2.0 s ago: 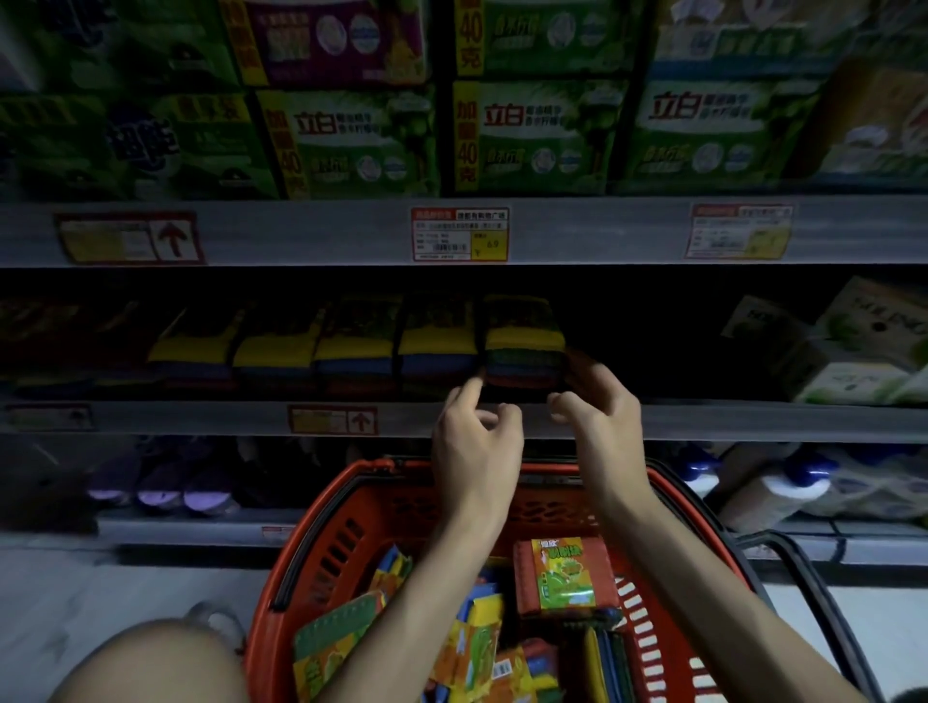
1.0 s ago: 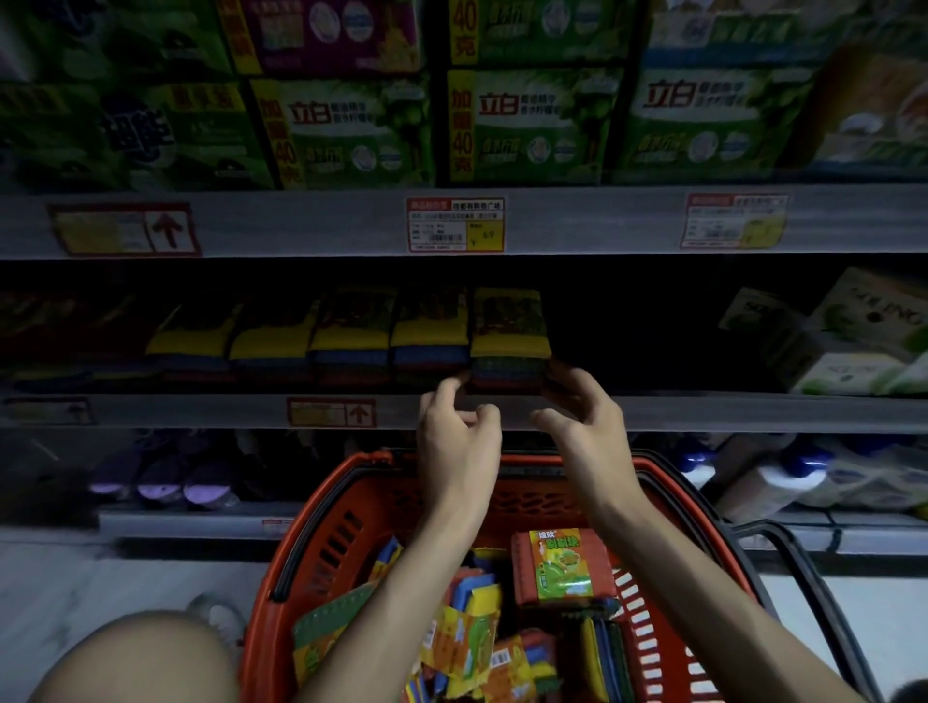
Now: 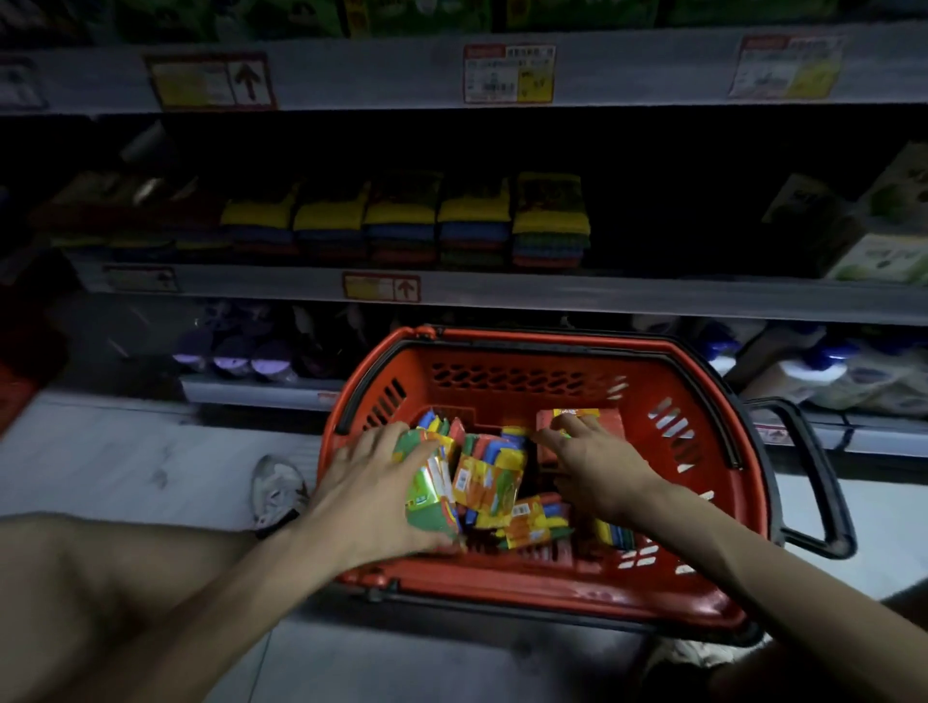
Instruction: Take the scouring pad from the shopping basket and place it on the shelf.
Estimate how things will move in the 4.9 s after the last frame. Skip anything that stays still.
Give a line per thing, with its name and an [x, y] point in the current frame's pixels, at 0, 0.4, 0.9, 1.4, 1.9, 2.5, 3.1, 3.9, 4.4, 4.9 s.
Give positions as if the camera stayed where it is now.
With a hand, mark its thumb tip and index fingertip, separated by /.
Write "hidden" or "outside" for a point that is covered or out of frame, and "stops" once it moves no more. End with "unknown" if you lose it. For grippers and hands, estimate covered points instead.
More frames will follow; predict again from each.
green-topped multicolour scouring pad pack: [423, 481] [420, 466] [394, 400] [433, 398] [514, 363] [587, 331] [653, 293] [687, 244] [668, 209] [658, 199]
yellow-topped multicolour scouring pad pack: [489, 475] [489, 475] [488, 496] [547, 452] [632, 441] [696, 500] [683, 493] [666, 417] [651, 367] [640, 351]
left hand: [457, 537]/[439, 431] [434, 494]/[428, 407] [344, 374]/[402, 383] [469, 441]/[440, 331] [559, 421]/[514, 297] [625, 410]/[599, 270] [637, 305]/[607, 269] [635, 279]/[633, 251] [642, 261]/[617, 230] [641, 229]/[642, 225]
right hand: [559, 472]/[535, 427] [529, 493]/[489, 417] [529, 513]/[498, 467] [533, 461]/[564, 411] [630, 399]/[634, 393] [668, 405]/[647, 348] [701, 406]/[696, 324] [701, 346]/[710, 277] [680, 299]/[693, 240] [666, 285]/[678, 238]

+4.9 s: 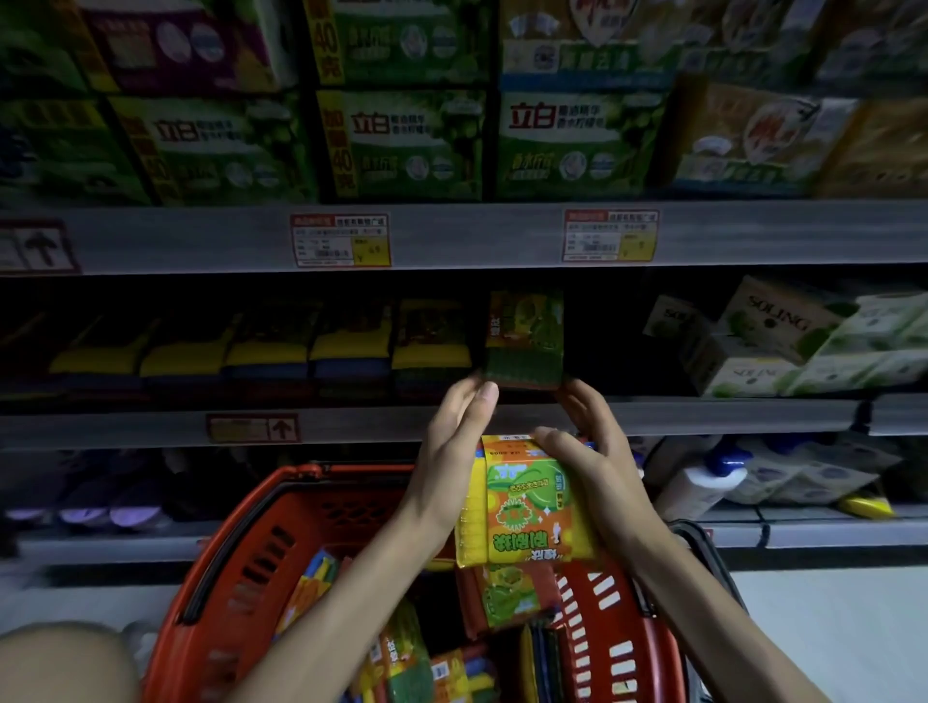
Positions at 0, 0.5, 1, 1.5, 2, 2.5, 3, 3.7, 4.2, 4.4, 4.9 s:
yellow-topped multicolour scouring pad pack: [525, 502] [530, 496] [526, 497] [523, 484] [522, 493] [560, 515] [519, 473] [561, 540] [635, 554] [651, 544] [685, 541]
left hand: [501, 382]/[509, 370] [492, 376]/[505, 371] [462, 373]/[478, 368] [435, 401]/[451, 398] [431, 415]/[448, 416] [509, 487]/[497, 458] [489, 509]/[445, 445] [554, 638]/[514, 473] [629, 633]/[576, 483] [652, 638]/[575, 430] [688, 614]/[618, 456]
right hand: [535, 438]/[553, 373] [538, 422]/[551, 365] [530, 422]/[552, 366] [539, 418]/[559, 371] [536, 423]/[559, 372] [588, 438]/[583, 416] [580, 456]/[571, 423] [617, 529]/[611, 424] [718, 607]/[688, 458] [736, 562]/[705, 443] [838, 668]/[678, 488]

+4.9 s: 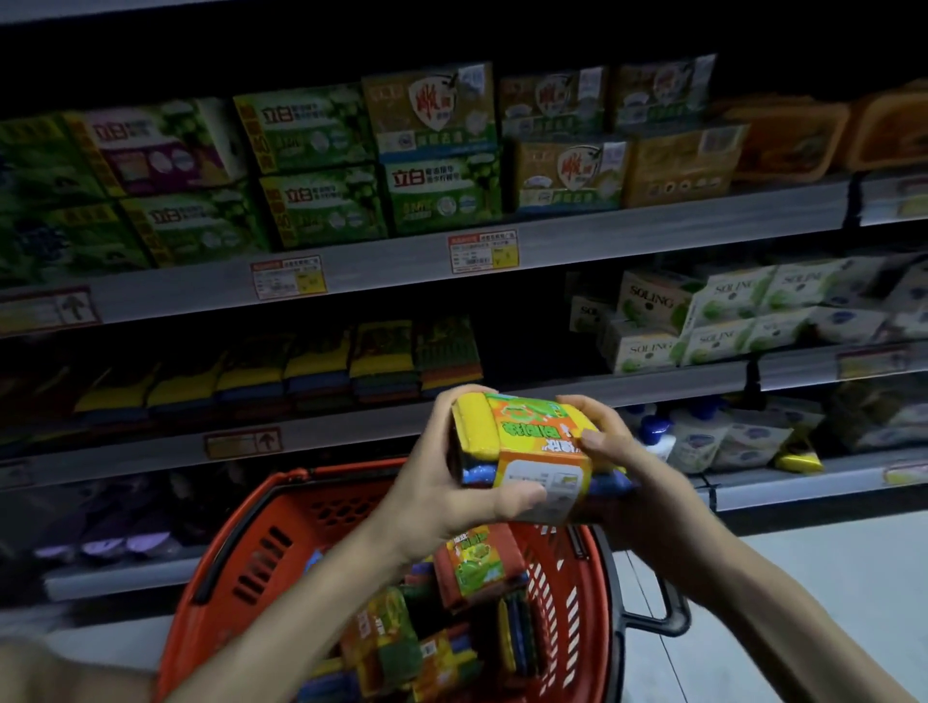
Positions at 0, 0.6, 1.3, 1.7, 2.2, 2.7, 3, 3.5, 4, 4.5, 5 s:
yellow-topped multicolour scouring pad pack: [534, 452] [539, 396] [531, 362] [521, 338] [531, 328] [515, 336] [512, 336] stops
left hand: [532, 498]/[495, 405] [498, 411]/[462, 382] [520, 414]/[498, 381] [519, 404]/[503, 374] [506, 386]/[494, 355] [502, 396]/[483, 367] [500, 382]/[481, 360] [497, 380]/[480, 359] [492, 383]/[480, 361] [501, 414]/[499, 386] [468, 566]/[458, 514]
right hand: [588, 493]/[548, 427] [564, 429]/[583, 398] [554, 391]/[570, 376] [560, 360]/[562, 350] [551, 372]/[562, 354] [541, 381]/[531, 357] [538, 374]/[532, 358] [537, 376]/[536, 348] [542, 384]/[540, 351] [545, 404]/[548, 361] [525, 550]/[511, 507]

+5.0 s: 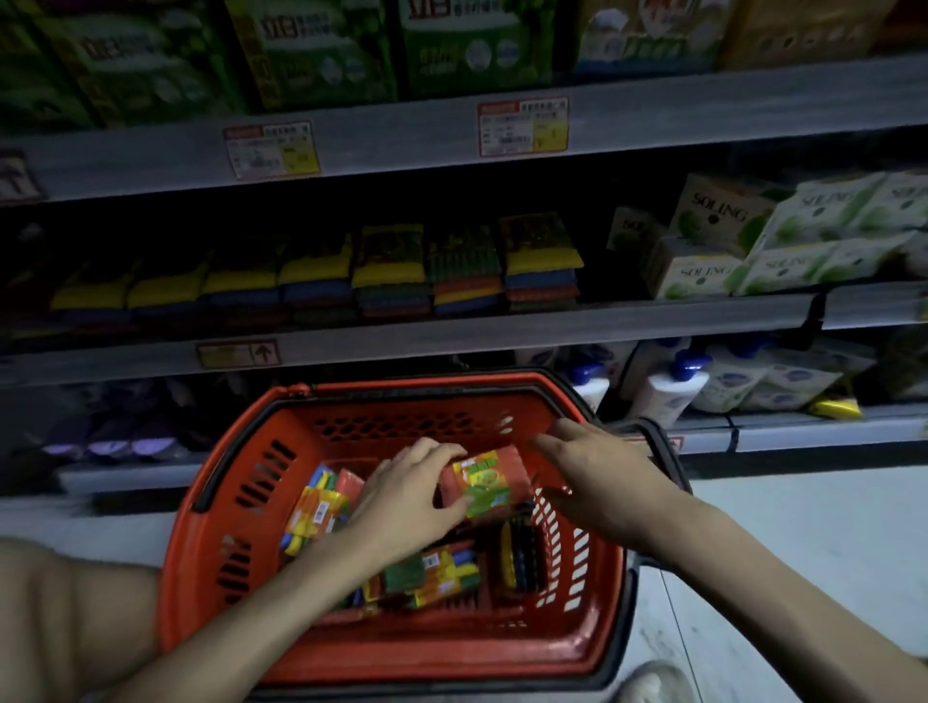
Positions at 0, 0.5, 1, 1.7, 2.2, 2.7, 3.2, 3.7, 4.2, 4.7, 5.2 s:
yellow and red multicolour scouring pad pack: [487, 483] [496, 485] [456, 464] [471, 396] [583, 329] [675, 233] [636, 229] [629, 226] [618, 241] [604, 244] [602, 245]
left hand: [477, 494]/[468, 441] [493, 527]/[473, 447] [428, 434]/[458, 454] [430, 403]/[439, 387] [551, 334]/[522, 307] [658, 312]/[627, 284] [619, 317]/[601, 279] [624, 310]/[588, 276] [625, 292]/[581, 267] [601, 289]/[563, 264] [605, 296]/[570, 273]
right hand: [540, 483]/[527, 438] [554, 502]/[547, 489] [512, 458]/[505, 410] [525, 401]/[522, 374] [612, 360]/[616, 324] [704, 268]/[714, 260] [673, 257]/[681, 253] [662, 251]/[663, 256] [657, 260]/[652, 272] [646, 260]/[640, 272] [640, 269]/[640, 266]

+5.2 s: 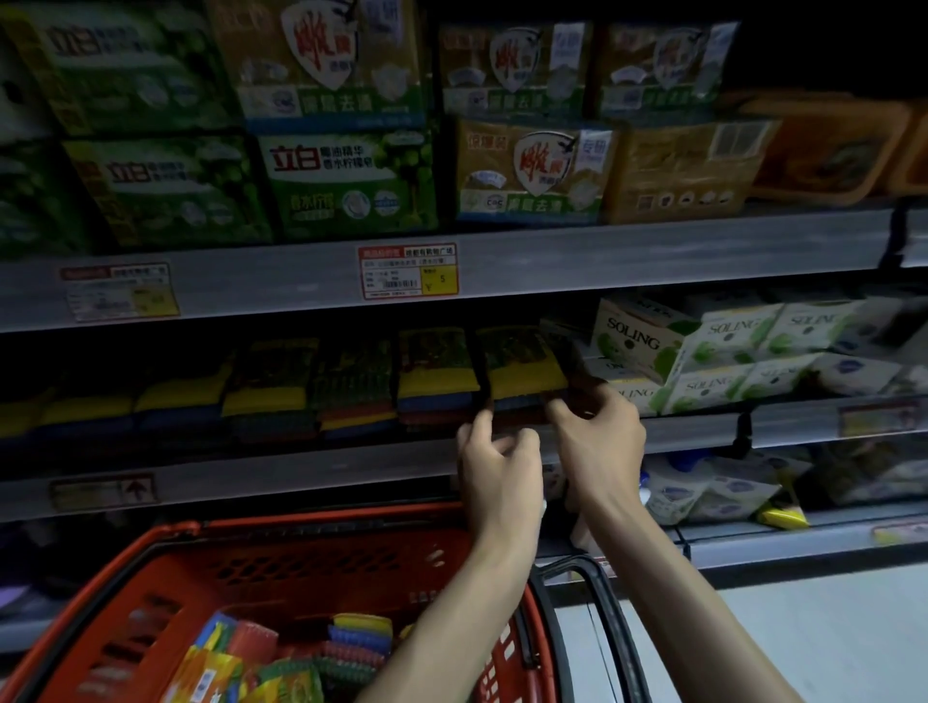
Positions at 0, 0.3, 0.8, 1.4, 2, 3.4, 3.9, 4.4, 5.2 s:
left hand: [522, 429]/[489, 398] [520, 431]/[483, 398] [446, 448]/[436, 411] [422, 440]/[424, 436] [417, 433]/[420, 434] [325, 452]/[325, 448] [326, 449]/[328, 445] [332, 448]/[337, 440] outside
right hand: [558, 398]/[559, 394] [561, 406]/[561, 386] [544, 415]/[538, 400] [467, 431]/[465, 441] [470, 425]/[467, 433] [382, 431]/[381, 441] [373, 427]/[375, 443] [374, 432]/[373, 447] [81, 594]/[122, 546]

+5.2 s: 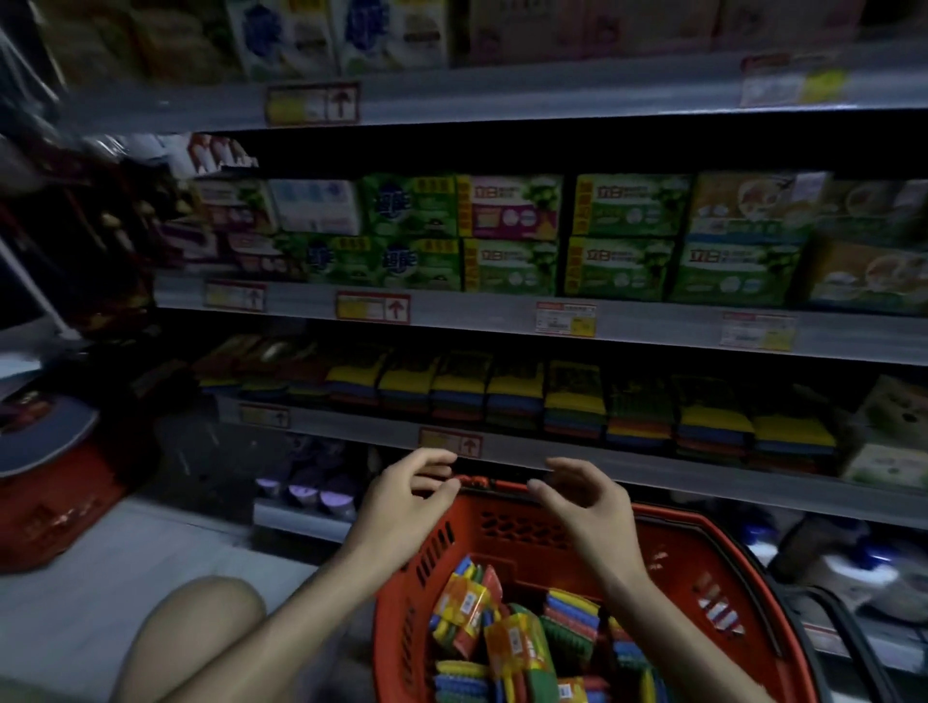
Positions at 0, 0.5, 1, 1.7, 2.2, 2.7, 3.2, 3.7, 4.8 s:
green and blue multicolour scouring pad pack: [521, 655] [521, 655] [517, 660] [539, 602] [525, 547] [505, 548] [545, 550] [563, 505] [732, 462]
yellow-topped multicolour scouring pad pack: [654, 686] [654, 686] [654, 686] [654, 686] [654, 686] outside [669, 611] [683, 565] [865, 589]
left hand: [454, 478]/[457, 457] [430, 503]/[432, 475] [479, 579]/[487, 543] [499, 572]/[491, 543] [507, 529]/[515, 536] [489, 526]/[491, 536] [504, 587]/[532, 523] [540, 554]/[570, 487] [729, 517]/[761, 417]
right hand: [530, 486]/[542, 467] [498, 533]/[510, 493] [500, 656]/[527, 601] [534, 619]/[554, 577] [611, 569]/[596, 558] outside/[650, 692] [650, 624]/[688, 554] [722, 568]/[708, 526] outside/[896, 499]

